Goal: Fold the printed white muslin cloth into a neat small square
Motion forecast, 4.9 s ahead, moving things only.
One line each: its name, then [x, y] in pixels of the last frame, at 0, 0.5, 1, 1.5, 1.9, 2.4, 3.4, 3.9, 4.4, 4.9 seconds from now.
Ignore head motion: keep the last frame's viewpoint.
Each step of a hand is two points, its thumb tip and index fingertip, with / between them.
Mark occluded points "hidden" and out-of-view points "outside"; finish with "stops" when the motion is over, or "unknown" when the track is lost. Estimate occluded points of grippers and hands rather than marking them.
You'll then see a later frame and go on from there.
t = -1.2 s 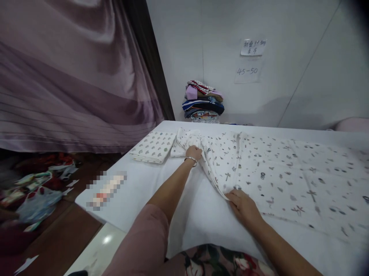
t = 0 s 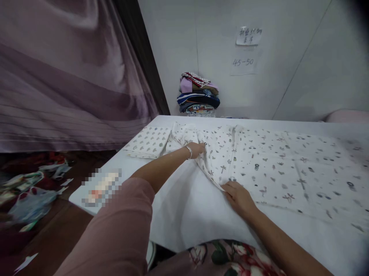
white muslin cloth with small animal and plant print: [259, 163] [255, 164] [246, 167] [244, 163] [241, 159] [222, 163] [228, 167] [227, 166] [224, 167] [222, 167]
left hand: [196, 156]/[200, 155] [185, 160]/[185, 159] [176, 182]/[178, 183] [175, 183]/[179, 183] [175, 186]/[178, 185] [173, 184]/[174, 181] [167, 160]/[170, 159] [171, 165]/[175, 158] [170, 165]/[172, 158] [166, 166]/[170, 162]
right hand: [227, 191]/[219, 188] [228, 194]/[222, 191] [226, 203]/[223, 204] [179, 160]/[182, 161] [186, 143]/[189, 142] [169, 145]/[173, 144] [175, 163]/[176, 164] [174, 167]/[172, 163] [170, 170]/[169, 161] [179, 167]/[172, 164]

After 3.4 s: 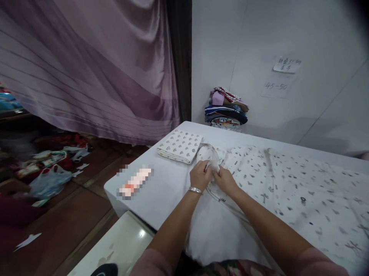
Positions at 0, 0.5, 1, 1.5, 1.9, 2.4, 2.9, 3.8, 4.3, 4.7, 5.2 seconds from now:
white muslin cloth with small animal and plant print: [283, 188] [281, 187] [280, 187] [277, 186] [272, 165] [264, 159] [283, 191] [314, 203] [241, 170] [220, 164] [218, 172]
left hand: [209, 166]/[210, 166] [211, 172]/[215, 166] [212, 172]/[213, 165] [207, 172]/[210, 169] [215, 180]/[219, 178] [225, 195]/[231, 190] [230, 205]/[238, 202] [198, 185]/[203, 178] [140, 152]/[142, 150] [151, 158]/[154, 158] [151, 162]/[153, 161]
right hand: [214, 171]/[213, 173] [212, 174]/[209, 170] [209, 177]/[207, 167] [217, 176]/[209, 172] [212, 148]/[213, 145] [204, 149]/[203, 148] [272, 166]/[270, 163] [286, 127]/[287, 129] [223, 80]/[224, 78] [195, 105]/[194, 104] [186, 146]/[184, 142]

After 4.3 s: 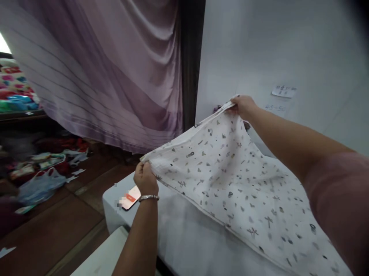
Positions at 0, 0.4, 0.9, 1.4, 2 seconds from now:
white muslin cloth with small animal and plant print: [248, 188] [225, 180] [222, 188] [216, 190] [207, 192]
left hand: [149, 162]/[151, 160] [156, 168]/[158, 168] [155, 173]/[156, 172] stops
right hand: [230, 101]/[231, 100] [202, 120]/[201, 119] [190, 158]/[188, 155] [184, 154]/[181, 153] [181, 152]/[180, 152]

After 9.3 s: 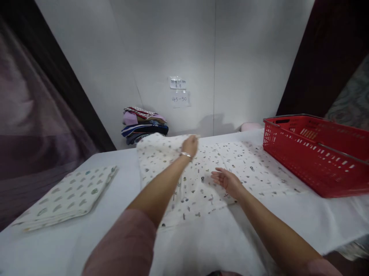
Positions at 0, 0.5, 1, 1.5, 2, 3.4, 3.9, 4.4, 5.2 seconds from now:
white muslin cloth with small animal and plant print: [199, 176] [213, 172] [214, 171] [211, 173] [221, 170] [219, 172] [216, 171] [190, 190] [188, 189]
left hand: [196, 140]/[198, 139] [251, 186]/[252, 184] [226, 202]/[227, 197] [185, 213]/[185, 202] [199, 213]/[197, 203] [185, 212]/[187, 206] [166, 201]/[167, 194] [115, 199]/[116, 200] [247, 258]/[247, 251]
right hand: [220, 168]/[216, 169] [248, 176]/[248, 181] [252, 184]/[254, 181] [253, 170]/[257, 171] [295, 178]/[297, 182] [296, 184]/[300, 183] [285, 184]/[288, 189] [249, 241]/[256, 239] [255, 203]/[256, 205]

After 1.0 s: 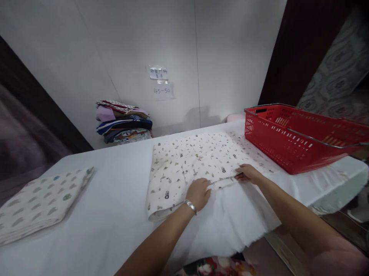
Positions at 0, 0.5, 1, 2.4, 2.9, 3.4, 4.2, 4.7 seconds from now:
white muslin cloth with small animal and plant print: [199, 163] [196, 164] [206, 161] [204, 163] [200, 163] [176, 183] [173, 182] [176, 186]
left hand: [210, 189]/[211, 186] [171, 205]/[171, 195] [185, 203]/[183, 195] [172, 204]/[174, 199] [151, 197]/[152, 190] [93, 203]/[95, 204] [229, 236]/[229, 229] [208, 214]/[208, 213]
right hand: [234, 170]/[236, 168] [235, 158]/[238, 158] [270, 162]/[271, 164] [271, 166]/[274, 165] [262, 168]/[264, 171] [230, 220]/[237, 218] [235, 187]/[236, 189] [216, 149]/[216, 152]

